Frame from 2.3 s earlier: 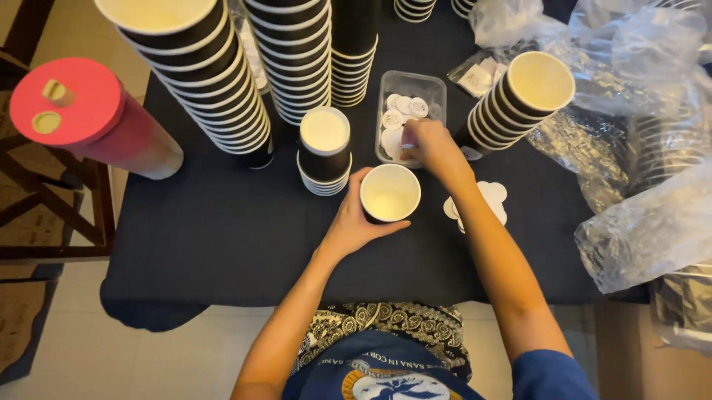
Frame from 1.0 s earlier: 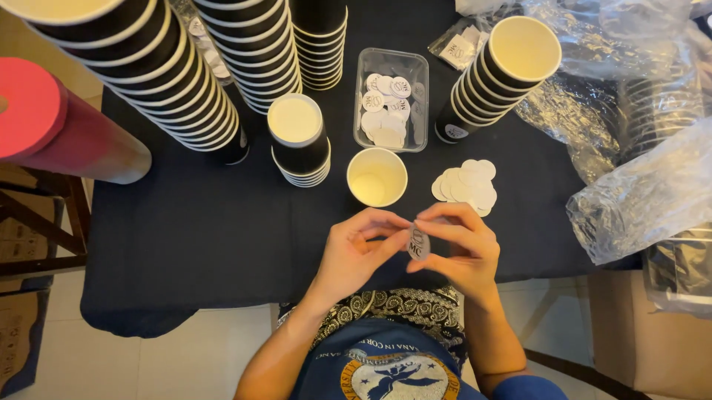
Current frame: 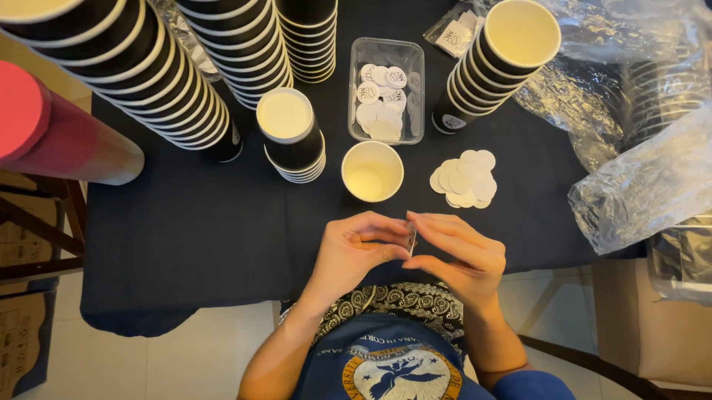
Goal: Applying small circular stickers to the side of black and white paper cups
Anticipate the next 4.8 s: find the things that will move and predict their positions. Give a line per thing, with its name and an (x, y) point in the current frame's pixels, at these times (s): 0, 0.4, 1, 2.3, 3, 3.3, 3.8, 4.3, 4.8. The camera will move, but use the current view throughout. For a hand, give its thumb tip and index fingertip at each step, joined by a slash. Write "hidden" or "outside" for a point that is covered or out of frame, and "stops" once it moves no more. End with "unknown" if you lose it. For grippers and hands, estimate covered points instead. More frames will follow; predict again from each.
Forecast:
round white logo sticker: (412, 239) (413, 237) (416, 237) (419, 236) (417, 227) (405, 220) (382, 265) (406, 271) (428, 257)
blank round sticker backing: hidden hidden hidden (422, 237) (420, 236) (459, 194) hidden hidden hidden
left hand: (409, 253)/(406, 227) (412, 251)/(407, 225) (414, 248)/(411, 225) (410, 248)/(412, 239) (414, 244)/(413, 241) (391, 235)/(391, 234) (403, 273)/(421, 268) (412, 264)/(419, 274) (395, 213)/(341, 155)
right hand: (402, 263)/(414, 230) (402, 261)/(416, 226) (405, 261)/(421, 226) (409, 250)/(421, 229) (423, 241)/(425, 241) (473, 194)/(473, 195) (411, 260)/(408, 246) (415, 268)/(415, 268) (445, 250)/(446, 249)

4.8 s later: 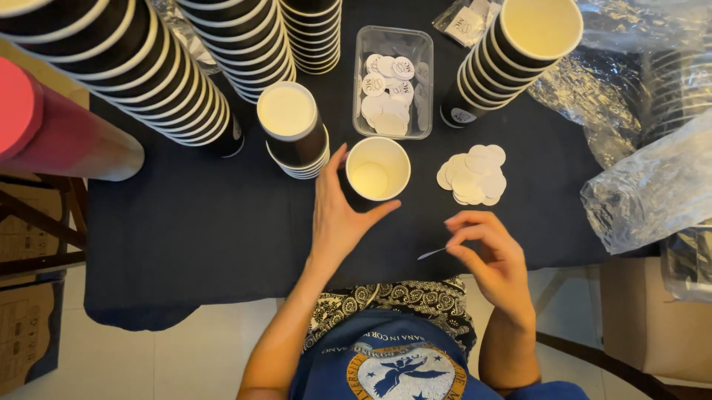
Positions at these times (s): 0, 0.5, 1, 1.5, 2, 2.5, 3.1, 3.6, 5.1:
black paper cup: (376, 173) (398, 201) (400, 193) (396, 189) (399, 196) (392, 194) (387, 208) (397, 208) (387, 212)
round white logo sticker: (432, 253) (415, 277) (405, 277) (404, 278) (404, 275) (408, 295) hidden hidden (394, 223)
left hand: (398, 208)/(343, 147) (393, 213)/(403, 199) (405, 227)/(370, 171) (404, 220)/(367, 173) (416, 229)/(370, 175) (410, 236)/(366, 170) (375, 226)/(390, 188) (370, 231)/(386, 184) (394, 197)/(387, 191)
right hand: (449, 246)/(450, 245) (425, 270)/(426, 269) (417, 270)/(419, 267) (414, 272)/(416, 268) (417, 269)/(418, 264) (417, 290)/(422, 285) (412, 284)/(411, 280) (423, 285)/(421, 283) (409, 223)/(410, 215)

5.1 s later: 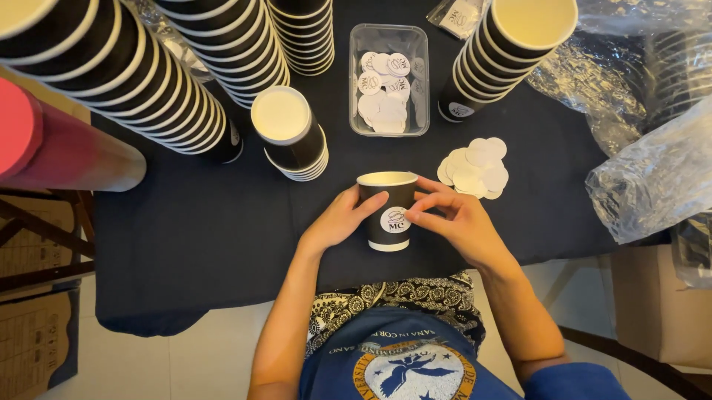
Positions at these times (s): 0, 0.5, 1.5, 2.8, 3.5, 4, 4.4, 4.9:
black paper cup: (387, 210) (387, 210) (392, 210) outside outside stops
black paper cup: (286, 127) (286, 127) (286, 127) (286, 127) (403, 209) (429, 195) (399, 219) (379, 183)
short stack of upside-down black cups: (294, 153) (294, 153) (294, 153) (295, 154) (369, 201) (311, 149) stops
round white logo sticker: (395, 220) (394, 217) (399, 222) outside hidden hidden hidden hidden
left hand: (394, 194)/(387, 189) (396, 195)/(387, 191) (395, 204)/(384, 178) (330, 152)/(249, 136) (396, 215)/(364, 174) (342, 172)/(271, 137) (428, 266)/(370, 184) (400, 206)/(354, 165)
right hand: (410, 220)/(411, 212) (408, 217)/(409, 210) (390, 211)/(410, 165) outside (369, 229)/(413, 171) (468, 189)/(449, 158) (448, 188)/(413, 186) (435, 251)/(436, 244)

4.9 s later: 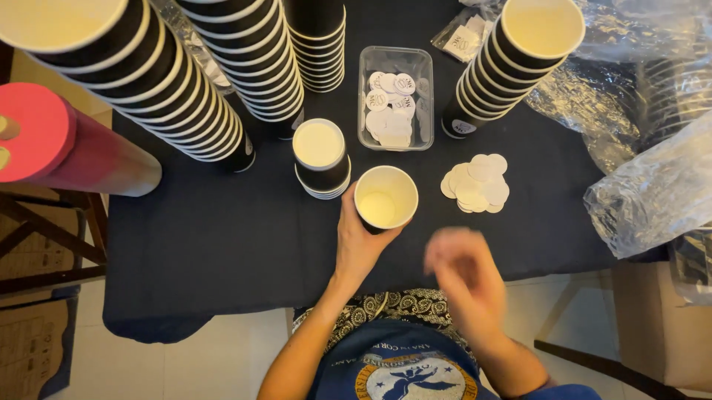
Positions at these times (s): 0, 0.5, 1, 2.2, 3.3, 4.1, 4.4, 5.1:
blank round sticker backing: hidden hidden hidden (439, 228) (413, 248) (415, 248) (411, 255) (412, 246)
left hand: (404, 222)/(360, 182) (402, 225)/(361, 183) (400, 228)/(364, 184) (401, 254)/(402, 245) (409, 254)/(410, 236) (414, 260)/(409, 239) (415, 259)/(409, 245) (417, 248)/(414, 237)
right hand: (437, 265)/(439, 258) (426, 271)/(432, 267) (413, 254)/(427, 251) (450, 238)/(446, 239) (401, 261)/(412, 237) (403, 266)/(415, 236) (402, 279)/(408, 246) (421, 244)/(426, 236)

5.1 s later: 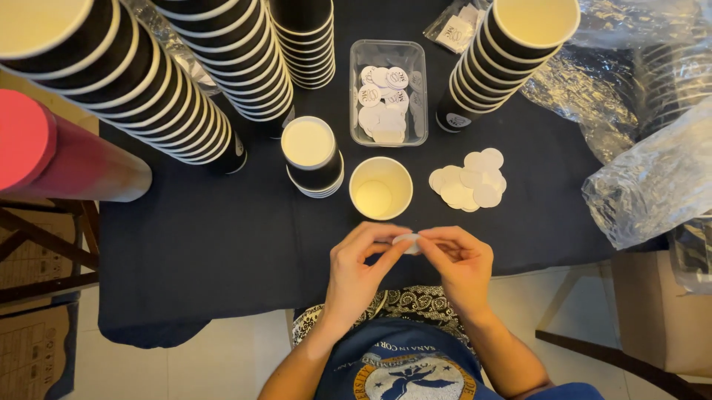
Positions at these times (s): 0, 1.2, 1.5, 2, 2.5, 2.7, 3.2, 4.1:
blank round sticker backing: (407, 242) (440, 262) (464, 201) hidden hidden hidden hidden hidden
round white logo sticker: hidden hidden hidden hidden (388, 115) (395, 114) (410, 246) (408, 260)
left hand: (412, 244)/(409, 233) (410, 266)/(430, 262) (396, 248)/(398, 245) (389, 237)/(388, 234) (389, 235)/(386, 233) (386, 234)/(386, 232) (401, 247)/(405, 232) (418, 279)/(411, 248)
right hand: (416, 240)/(422, 231) (453, 262)/(457, 263) (455, 210)/(461, 199) (387, 142)/(382, 114) (385, 116)/(387, 114) (395, 114)/(402, 111) (411, 267)/(418, 251) (406, 274)/(410, 249)

